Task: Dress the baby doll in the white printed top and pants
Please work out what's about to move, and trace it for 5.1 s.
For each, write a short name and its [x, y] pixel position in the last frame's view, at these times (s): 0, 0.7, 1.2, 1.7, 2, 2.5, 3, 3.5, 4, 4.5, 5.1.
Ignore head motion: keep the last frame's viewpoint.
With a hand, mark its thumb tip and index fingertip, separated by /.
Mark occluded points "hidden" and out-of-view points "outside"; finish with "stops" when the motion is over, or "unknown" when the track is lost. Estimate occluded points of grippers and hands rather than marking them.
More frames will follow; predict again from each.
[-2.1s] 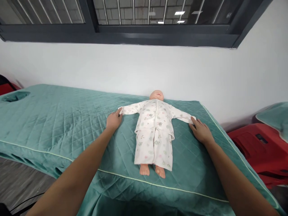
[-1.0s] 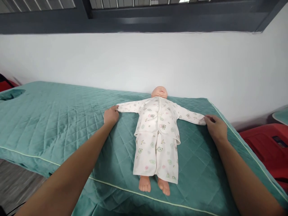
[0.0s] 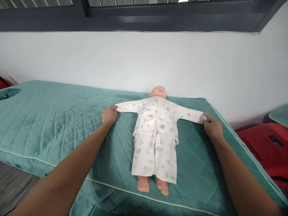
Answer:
left hand: [114, 110]/[117, 106] [119, 107]/[119, 102] [125, 111]/[122, 102] [128, 134]/[129, 121] [131, 144]/[138, 139] [134, 175]/[138, 172] [130, 177]/[131, 180] [142, 188]/[149, 184] [153, 171]/[157, 168] [155, 181]/[159, 179] [146, 194]/[151, 185]
right hand: [204, 121]/[203, 113] [200, 122]/[199, 114] [193, 124]/[199, 118] [182, 149]/[180, 131] [177, 159]/[173, 144] [158, 186]/[151, 175] [150, 179]/[143, 179] [177, 195]/[172, 176] [170, 179]/[168, 174] [175, 191]/[176, 190] [174, 194]/[174, 188]

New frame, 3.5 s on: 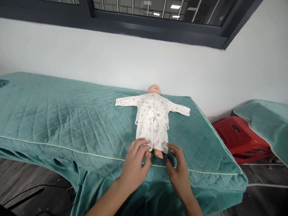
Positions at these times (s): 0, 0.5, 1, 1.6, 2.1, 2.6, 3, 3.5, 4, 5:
left hand: [146, 153]/[151, 149] [152, 145]/[155, 143] [154, 150]/[157, 148] [148, 158]/[152, 151] [137, 156]/[141, 150] [137, 149]/[139, 148] [136, 153]/[137, 150] [137, 111]/[136, 110] [145, 102]/[147, 103] [119, 96]/[124, 94]
right hand: [169, 158]/[166, 146] [164, 151]/[163, 147] [168, 155]/[168, 155] [167, 158]/[167, 155] [166, 164]/[165, 158] [165, 165]/[163, 161] [166, 165]/[164, 162] [173, 119]/[172, 119] [165, 106]/[164, 108] [181, 105]/[180, 102]

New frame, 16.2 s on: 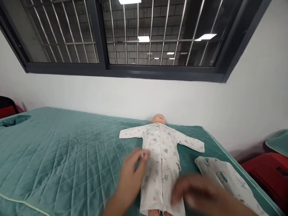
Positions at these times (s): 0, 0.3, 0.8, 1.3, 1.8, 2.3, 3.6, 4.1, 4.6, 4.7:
left hand: [148, 158]/[153, 160] [157, 123]/[161, 121] [157, 124]/[162, 124] [158, 125]/[162, 124] [160, 129]/[162, 130] [161, 131]/[162, 131] [160, 142]/[160, 141] [159, 141]/[160, 141] [159, 143]/[161, 142] [160, 142]/[162, 142]

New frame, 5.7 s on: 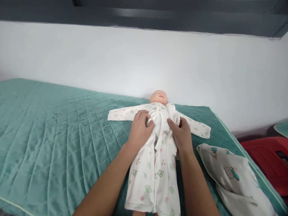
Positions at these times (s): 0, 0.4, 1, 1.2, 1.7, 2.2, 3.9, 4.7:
white printed baby top: [159, 121] [156, 122] [157, 123] [157, 123] [158, 123] [157, 123] [140, 127] [160, 127]
baby doll: [159, 97] [159, 97] [159, 97] [159, 97] [159, 97] [159, 97] [166, 99] [164, 98]
left hand: [150, 121]/[151, 119] [138, 111]/[137, 113] [119, 111]/[120, 108] [133, 110]/[136, 104] [133, 112]/[138, 105] [132, 115]/[134, 105] [132, 114]/[129, 111] [133, 113]/[133, 108]
right hand: [169, 117]/[172, 118] [170, 118]/[173, 123] [192, 122]/[193, 121] [183, 119]/[183, 113] [176, 117]/[175, 111] [173, 111]/[173, 106] [140, 110]/[139, 107] unknown

